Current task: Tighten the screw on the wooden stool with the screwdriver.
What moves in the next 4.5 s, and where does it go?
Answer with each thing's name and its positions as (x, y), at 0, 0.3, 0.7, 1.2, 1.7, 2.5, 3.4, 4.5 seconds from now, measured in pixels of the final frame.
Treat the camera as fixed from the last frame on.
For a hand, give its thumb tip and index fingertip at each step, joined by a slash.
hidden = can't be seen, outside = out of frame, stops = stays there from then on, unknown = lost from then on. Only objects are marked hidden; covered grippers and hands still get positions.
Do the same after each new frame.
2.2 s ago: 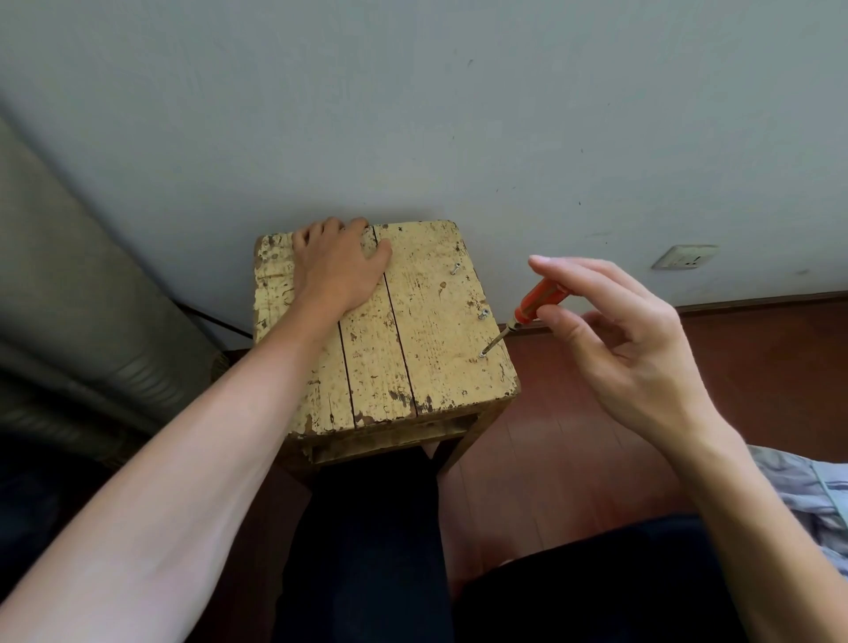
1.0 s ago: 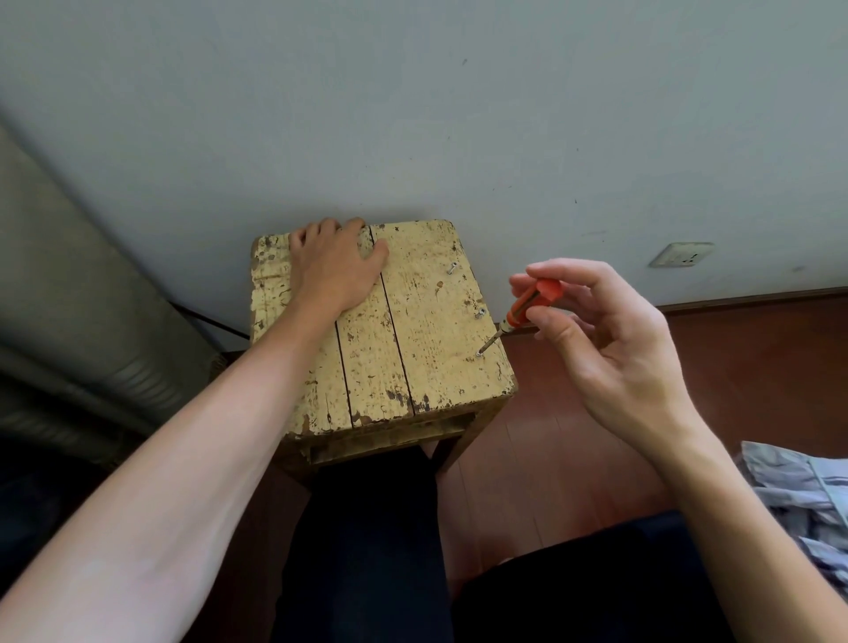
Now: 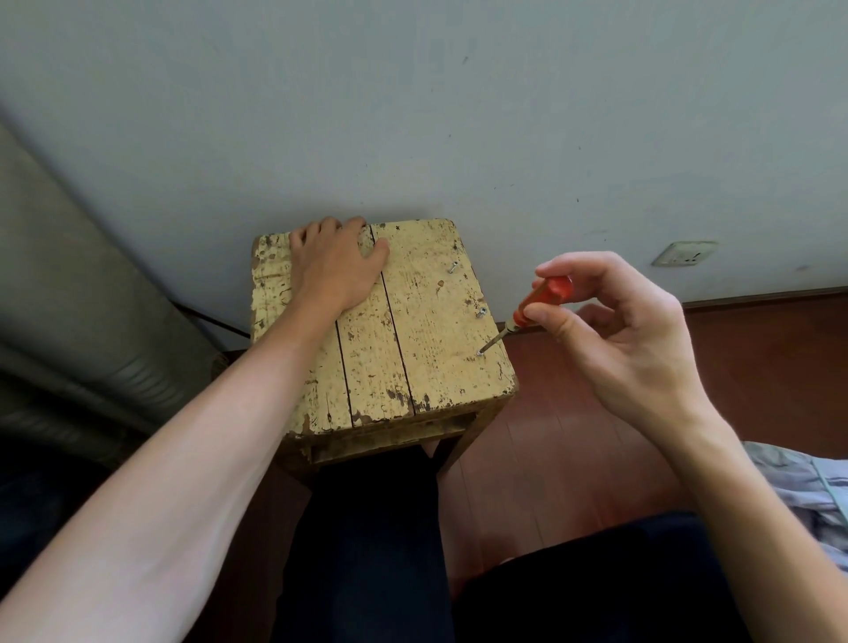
right hand: (534, 312)/(542, 276) (542, 320)/(523, 277) (533, 320)/(541, 286) (540, 328)/(517, 290) (527, 312)/(526, 280) (526, 307)/(532, 274) (535, 312)/(528, 263) (525, 306)/(527, 264)

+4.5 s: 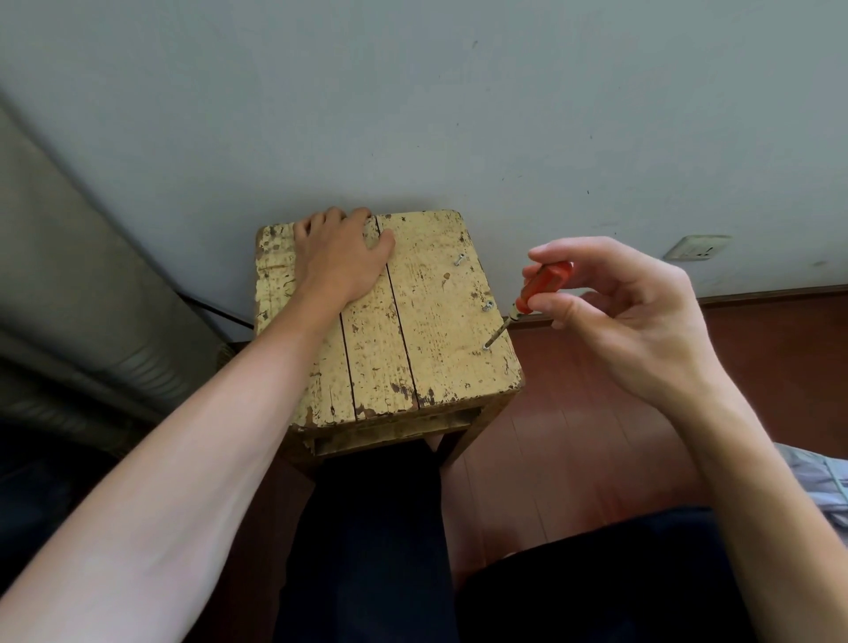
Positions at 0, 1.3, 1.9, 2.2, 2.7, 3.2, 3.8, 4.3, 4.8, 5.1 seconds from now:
right hand: (533, 299)/(536, 255) (550, 296)/(541, 241) (531, 293)/(534, 244) (536, 305)/(532, 262) (523, 298)/(527, 244) (519, 293)/(536, 254) (534, 302)/(533, 261) (523, 295)/(530, 250) stops

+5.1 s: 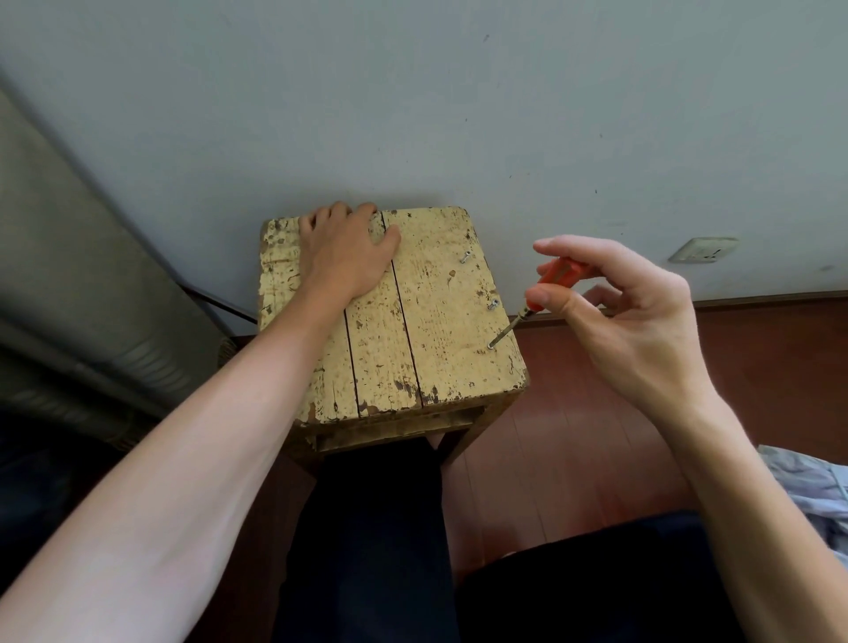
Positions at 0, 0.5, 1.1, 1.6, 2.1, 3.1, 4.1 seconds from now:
right hand: (533, 291)/(541, 244) (536, 293)/(539, 243) (553, 298)/(536, 247) (535, 276)/(588, 220) (541, 298)/(533, 254) (528, 293)/(527, 245) (537, 291)/(556, 239)

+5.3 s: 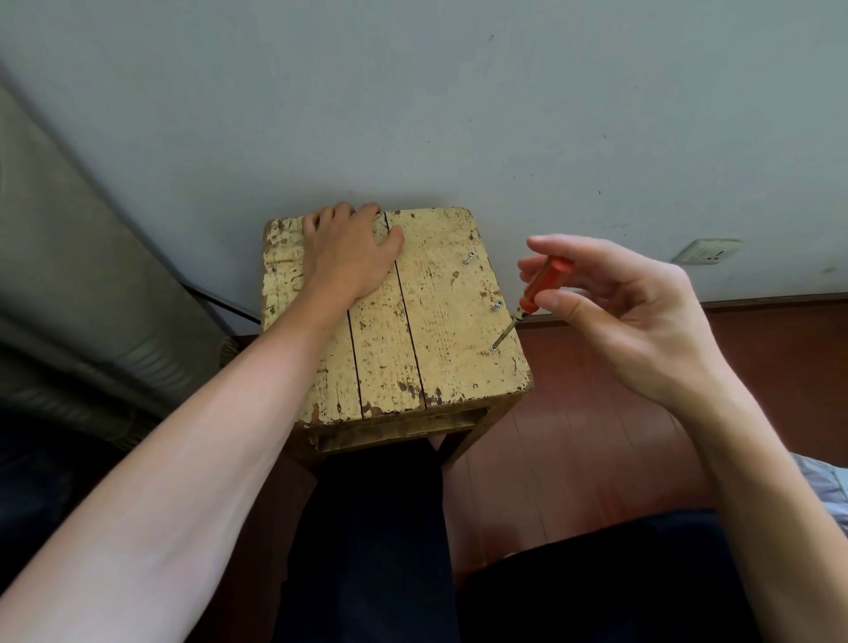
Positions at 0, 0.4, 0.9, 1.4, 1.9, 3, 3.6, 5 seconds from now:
red-handled screwdriver: (531, 301) (536, 301) (532, 301) (532, 298) (526, 301) (538, 295) (577, 253) (562, 252)
right hand: (541, 298)/(532, 244) (525, 301)/(550, 252) (541, 295)/(535, 253) (539, 287)/(537, 244) (530, 288)/(525, 254) (535, 275)/(546, 242) (598, 220)/(612, 210) (575, 225)/(589, 195)

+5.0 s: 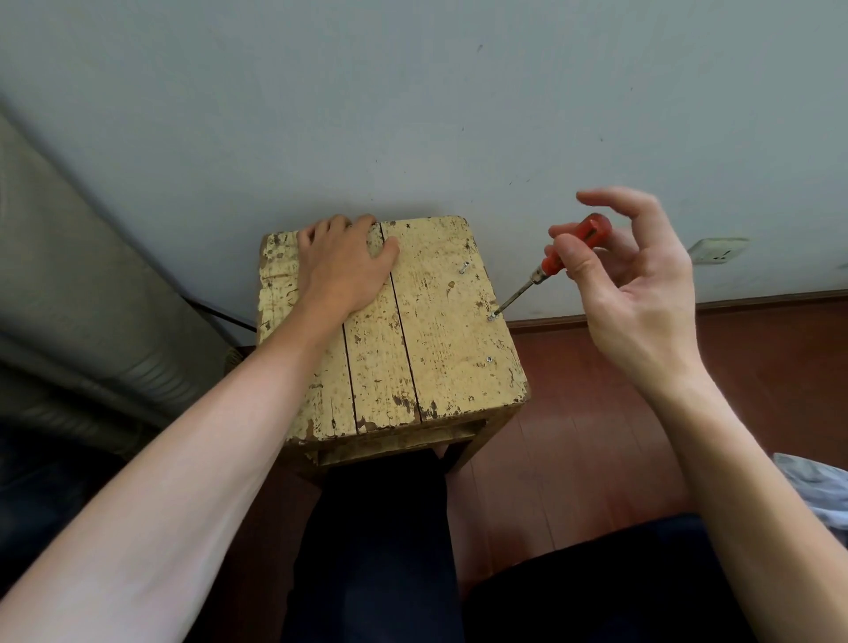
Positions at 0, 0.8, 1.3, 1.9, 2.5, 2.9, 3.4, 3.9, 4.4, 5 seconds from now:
right hand: (564, 237)/(577, 206) (544, 246)/(549, 212) (552, 251)/(553, 202) (559, 259)/(552, 202) (561, 264)/(551, 212) (542, 253)/(547, 208) (549, 261)/(541, 214) (559, 260)/(548, 209) (542, 259)/(557, 216) (548, 268)/(550, 221)

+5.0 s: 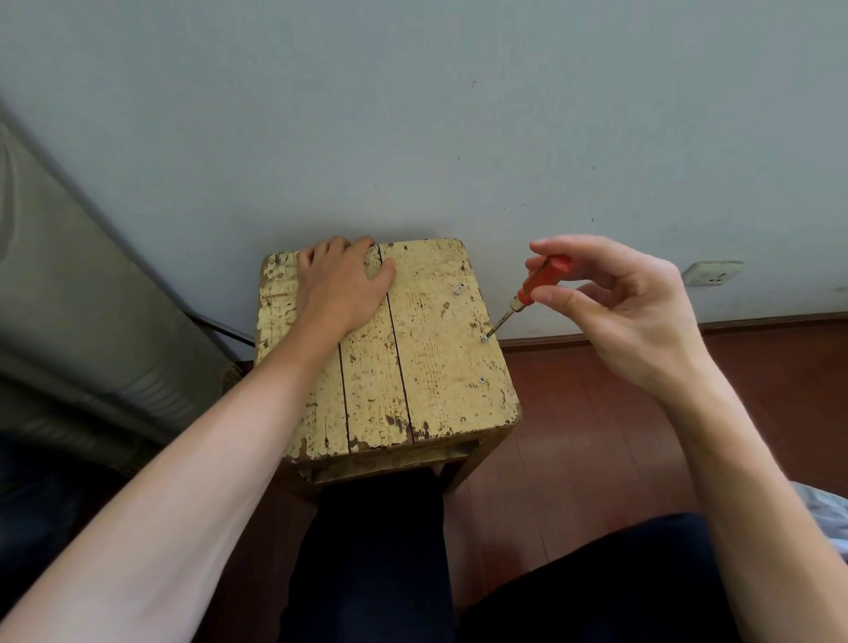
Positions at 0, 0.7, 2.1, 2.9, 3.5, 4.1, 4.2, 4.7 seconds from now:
red-handled screwdriver: (527, 293) (520, 294) (521, 290) (520, 291) (523, 287) (539, 300) (545, 302) (528, 306)
worn yellow wooden stool: (383, 347) (383, 347) (375, 347) (370, 352) (368, 353) (374, 384) (379, 399) (378, 406)
left hand: (390, 258)/(367, 241) (390, 258)/(367, 242) (390, 258)/(368, 242) (387, 260)/(367, 241) (385, 258)/(364, 239) (373, 280)/(345, 266) (366, 291)/(337, 279) (370, 295)/(334, 292)
right hand: (537, 293)/(536, 250) (534, 291)/(527, 232) (536, 282)/(527, 233) (539, 289)/(532, 245) (525, 279)/(543, 238) (546, 286)/(562, 251) (549, 285)/(569, 253) (540, 294)/(529, 247)

